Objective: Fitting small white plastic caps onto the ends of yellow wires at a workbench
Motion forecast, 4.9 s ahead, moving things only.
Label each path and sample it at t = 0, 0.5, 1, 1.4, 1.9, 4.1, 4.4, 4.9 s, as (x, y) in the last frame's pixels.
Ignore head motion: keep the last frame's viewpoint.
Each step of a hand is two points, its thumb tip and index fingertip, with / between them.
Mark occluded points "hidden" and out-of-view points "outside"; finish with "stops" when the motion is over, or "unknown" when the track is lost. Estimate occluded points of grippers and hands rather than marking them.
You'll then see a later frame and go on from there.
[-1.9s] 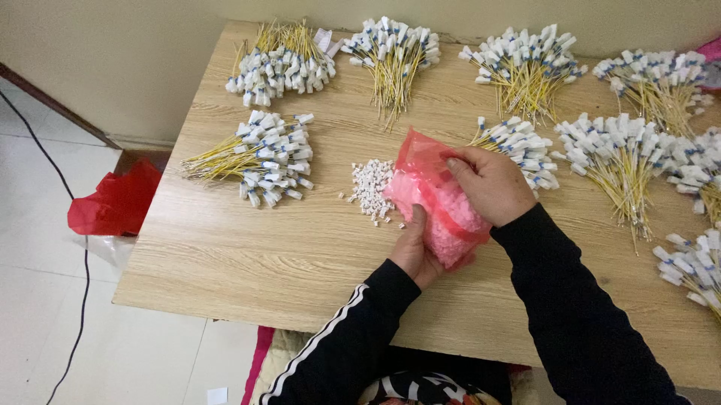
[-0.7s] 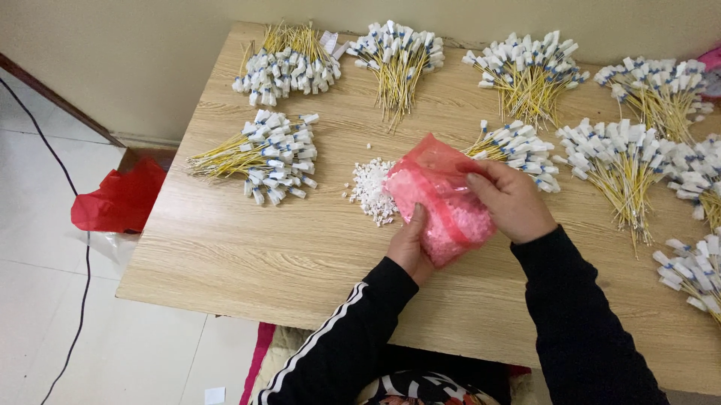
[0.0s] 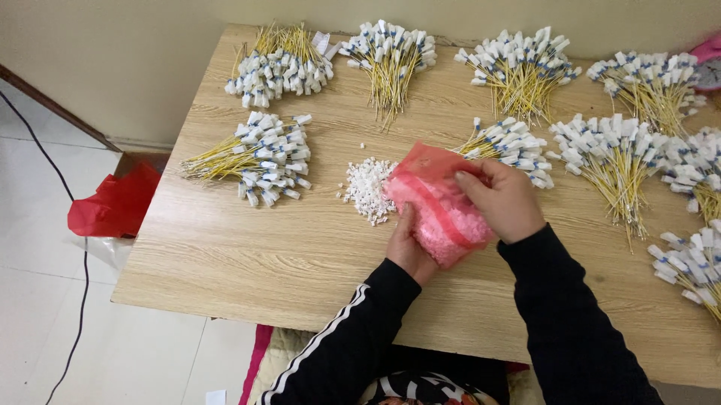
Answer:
pink plastic bag of caps: (439, 205) (431, 201) (457, 210) (462, 213) (460, 221) hidden hidden outside
small white plastic cap: hidden hidden hidden hidden hidden (583, 241) (573, 261) hidden
left hand: (410, 194)/(443, 191) (401, 191)/(436, 186) (425, 198)/(429, 190) (455, 219)/(441, 185) (444, 192)/(446, 190) (328, 288)/(325, 257) (373, 297)/(377, 272) (424, 262)/(424, 238)
right hand: (446, 179)/(446, 173) (444, 167)/(443, 168) (503, 201)/(496, 190) (484, 231)/(492, 207) (477, 230)/(483, 209) (692, 207)/(684, 180) (565, 270)/(575, 260) (483, 251)/(482, 246)

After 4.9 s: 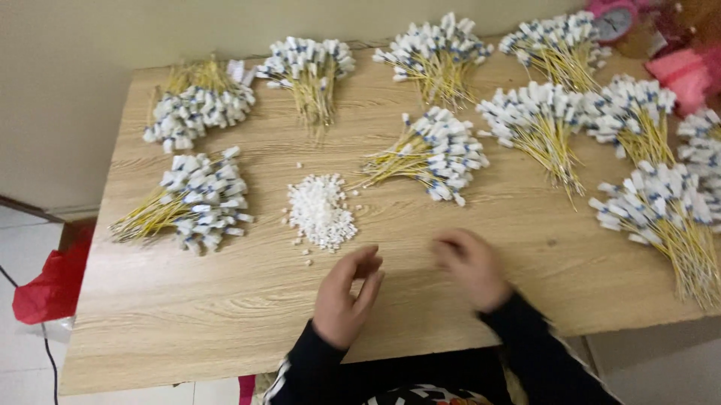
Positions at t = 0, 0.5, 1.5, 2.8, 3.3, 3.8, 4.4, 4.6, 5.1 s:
yellow wire with white connector: hidden hidden (452, 173) (428, 194) (414, 208) (416, 218) (415, 230) stops
left hand: (378, 273)/(374, 249) (350, 252)/(348, 226) (434, 197)/(438, 162) (429, 197)/(433, 196) (394, 216)/(395, 214) (385, 219)/(388, 215) (393, 228)/(396, 228) (391, 229)/(394, 229) (389, 232)/(390, 227)
right hand: (437, 247)/(436, 243) (393, 211)/(389, 204) (474, 184)/(475, 166) (454, 197)/(458, 167) (436, 206)/(430, 193) (410, 220)/(408, 216) (410, 231)/(409, 232) stops

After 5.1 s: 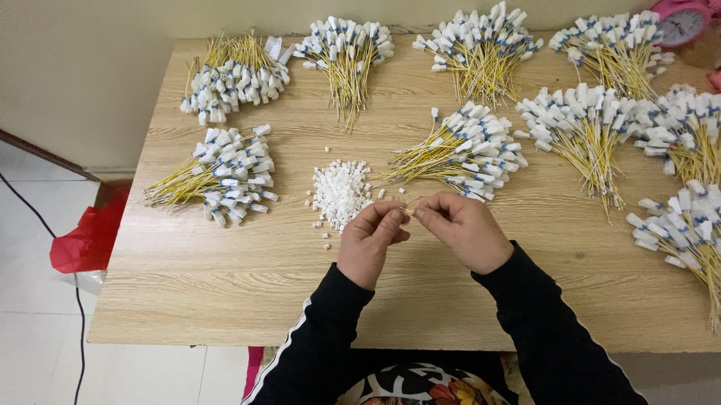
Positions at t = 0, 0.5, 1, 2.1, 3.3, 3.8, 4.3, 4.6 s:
yellow wire with white connector: (426, 214) (425, 230) (440, 220) (426, 221) (428, 233) stops
left hand: (399, 211)/(401, 206) (396, 225)/(400, 224) (397, 213)/(394, 204) (388, 218)/(394, 210) (392, 230)/(399, 220) (393, 225)/(400, 217) stops
right hand: (418, 210)/(415, 214) (410, 230)/(410, 227) (424, 215)/(424, 217) (414, 214)/(412, 214) (408, 232)/(412, 233) (413, 220)/(405, 222) (413, 229)/(414, 228) (415, 228)/(418, 231)

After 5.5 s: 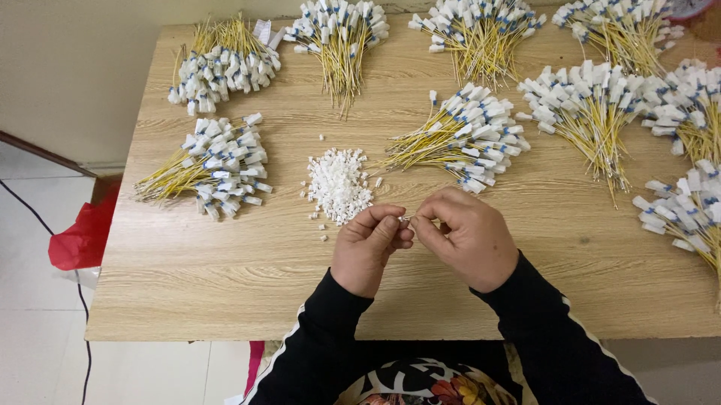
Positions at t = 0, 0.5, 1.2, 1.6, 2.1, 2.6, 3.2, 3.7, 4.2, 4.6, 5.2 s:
yellow wire with white connector: (431, 223) (432, 224) (426, 247) stops
yellow wire with white connector: hidden hidden hidden (446, 141) (452, 181) (447, 214) (434, 225) (439, 234) (440, 226) stops
small white plastic cap: (402, 218) (408, 220) hidden hidden hidden hidden hidden (380, 251) stops
left hand: (394, 218)/(401, 211) (401, 220)/(407, 214) (376, 245)/(378, 233) (388, 219)/(389, 203) (468, 186)/(473, 174) (410, 219)/(412, 218) (399, 224)/(405, 224) (403, 242)/(403, 242) (372, 212)/(371, 200) (371, 209)/(369, 198) (375, 200)/(373, 197)
right hand: (413, 217)/(418, 228) (416, 217)/(424, 229) (460, 136)/(457, 122) (466, 136)/(464, 128) (482, 182)/(478, 164) (478, 192)/(479, 182) (421, 227)/(420, 227) (424, 225)/(423, 225) (424, 220)/(422, 218) (420, 221)/(419, 218) (417, 222)/(417, 219)

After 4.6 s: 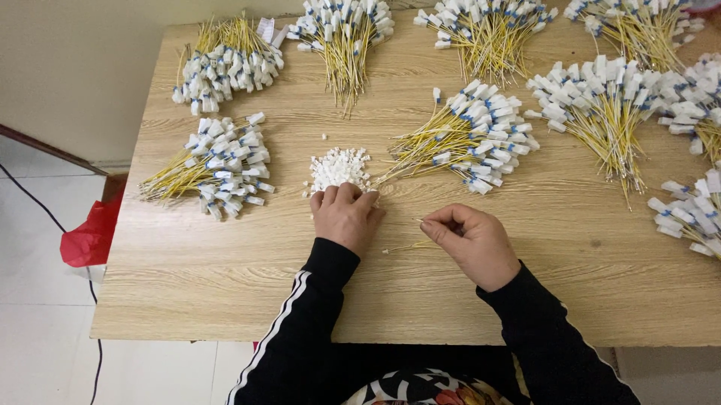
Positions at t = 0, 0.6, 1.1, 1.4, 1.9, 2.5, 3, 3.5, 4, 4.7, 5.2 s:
yellow wire with white connector: (444, 226) (443, 228) (446, 233) (440, 240) (433, 241) (434, 243) (434, 246) (434, 247) (435, 246) (451, 228) (463, 224)
small white plastic cap: hidden hidden (397, 211) (398, 217) (396, 225) (398, 231) stops
left hand: (376, 210)/(374, 198) (380, 200)/(378, 197) (391, 215)/(396, 199) (389, 221)/(400, 210) (387, 224)/(397, 216) (390, 225)/(397, 220) (390, 227)/(402, 224) (393, 230)/(404, 227) (396, 228)/(404, 226) stops
right hand: (425, 223)/(424, 220) (422, 225)/(422, 221) (421, 229)/(423, 228) (417, 233)/(417, 237) (414, 236)/(414, 244) (417, 240)/(416, 245) (417, 240)/(416, 248) (422, 240)/(419, 249) (410, 241)/(409, 242) (416, 243)/(418, 246) (417, 244)/(417, 246)

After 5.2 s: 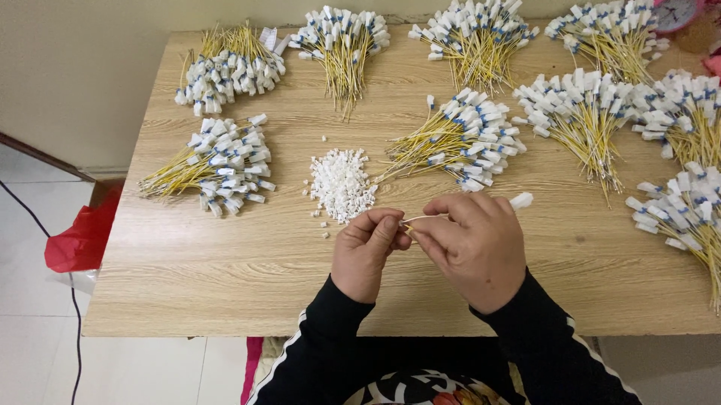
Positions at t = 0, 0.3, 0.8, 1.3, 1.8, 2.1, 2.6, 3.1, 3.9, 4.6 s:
yellow wire with white connector: (460, 211) (448, 217) (451, 216) (452, 214) (434, 222) (424, 227) stops
yellow wire with white connector: hidden hidden hidden hidden hidden hidden (409, 167) (429, 184) (423, 219) (425, 223)
left hand: (393, 218)/(400, 214) (393, 219)/(401, 215) (394, 223)/(402, 219) (395, 226)/(402, 222) (393, 229)/(396, 224) (390, 241)/(389, 235) (393, 231)/(396, 227) (433, 195)/(430, 164) (407, 221)/(411, 222) (401, 223)/(405, 220)
right hand: (417, 229)/(417, 231) (415, 229)/(416, 229) (418, 233)/(422, 236) (418, 232)/(423, 236) (432, 221)/(431, 211) (457, 167)/(452, 159) (431, 165)/(436, 158) (446, 189)/(449, 177) (419, 218)/(414, 213) (418, 224)/(414, 224)

